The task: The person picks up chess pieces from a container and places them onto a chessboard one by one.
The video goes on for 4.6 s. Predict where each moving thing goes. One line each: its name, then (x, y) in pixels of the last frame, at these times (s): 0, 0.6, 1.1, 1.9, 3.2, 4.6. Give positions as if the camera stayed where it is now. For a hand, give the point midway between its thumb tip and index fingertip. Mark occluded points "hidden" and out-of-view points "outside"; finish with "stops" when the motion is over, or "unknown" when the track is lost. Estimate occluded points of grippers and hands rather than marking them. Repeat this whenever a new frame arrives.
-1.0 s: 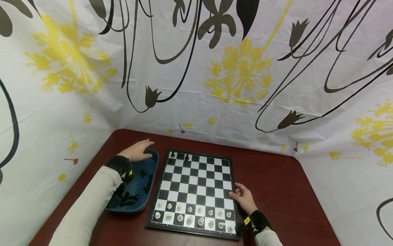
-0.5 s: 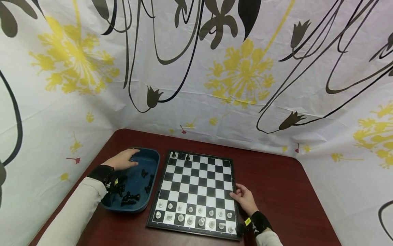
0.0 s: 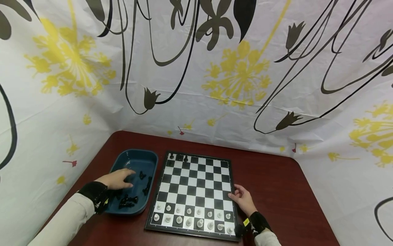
black chess queen: (133, 200) (133, 200) (135, 197) (134, 182) (146, 183) (161, 147)
left hand: (136, 181) (137, 202) (137, 204) (136, 184) (148, 188) (163, 149)

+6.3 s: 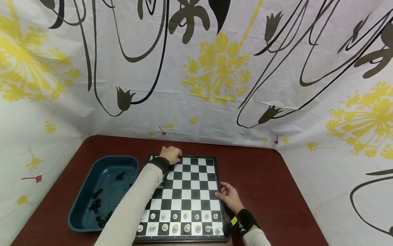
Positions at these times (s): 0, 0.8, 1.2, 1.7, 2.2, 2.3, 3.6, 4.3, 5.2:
black chess pawn: (119, 177) (119, 177) (119, 177) (119, 177) (119, 177) (119, 177) hidden (117, 172) (147, 159)
left hand: (182, 159) (164, 152) (144, 151) (119, 156) (111, 173) (111, 177) (121, 181) (120, 174) (148, 159)

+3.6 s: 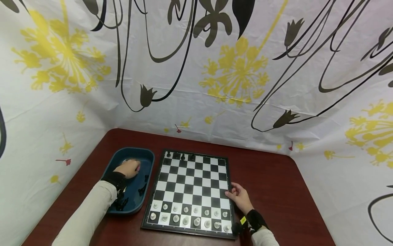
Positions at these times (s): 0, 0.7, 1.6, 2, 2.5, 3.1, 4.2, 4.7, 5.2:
black chess pawn: hidden (136, 163) (164, 153) (174, 159) (176, 162) stops
left hand: (139, 172) (138, 165) (165, 153) (176, 159) (177, 162) (178, 162) (141, 160) (126, 174) (123, 175)

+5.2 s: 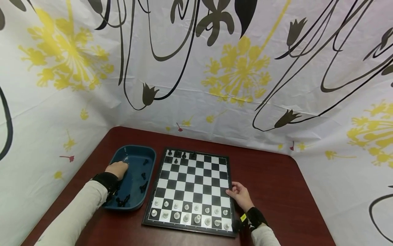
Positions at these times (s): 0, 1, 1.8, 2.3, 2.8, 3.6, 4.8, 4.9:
black chess bishop: hidden (151, 147) (206, 149) (211, 155) (211, 157) (208, 158) stops
left hand: (125, 173) (151, 150) (208, 148) (213, 153) (213, 156) (189, 144) (132, 164) (129, 172)

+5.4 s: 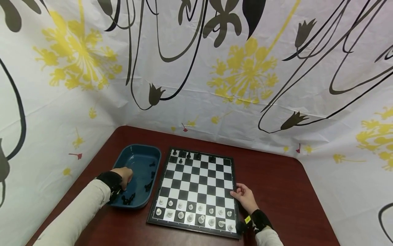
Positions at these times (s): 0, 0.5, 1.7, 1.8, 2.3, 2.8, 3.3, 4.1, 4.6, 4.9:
black chess pawn: (128, 179) (132, 173) (176, 150) (181, 151) (191, 156) (191, 162) stops
left hand: (127, 189) (131, 176) (179, 150) (183, 150) (193, 157) (193, 160) (192, 157) (154, 153) (152, 164) (151, 167)

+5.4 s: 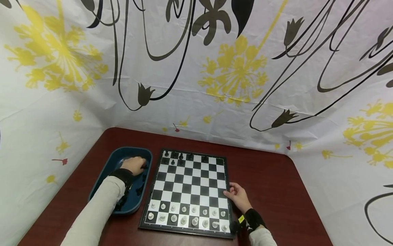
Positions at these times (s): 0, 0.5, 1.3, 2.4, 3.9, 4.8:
black chess pawn: (144, 166) (143, 163) (166, 149) (193, 162) (189, 165) (189, 165)
left hand: (145, 169) (144, 163) (167, 150) (193, 162) (156, 155) (145, 171)

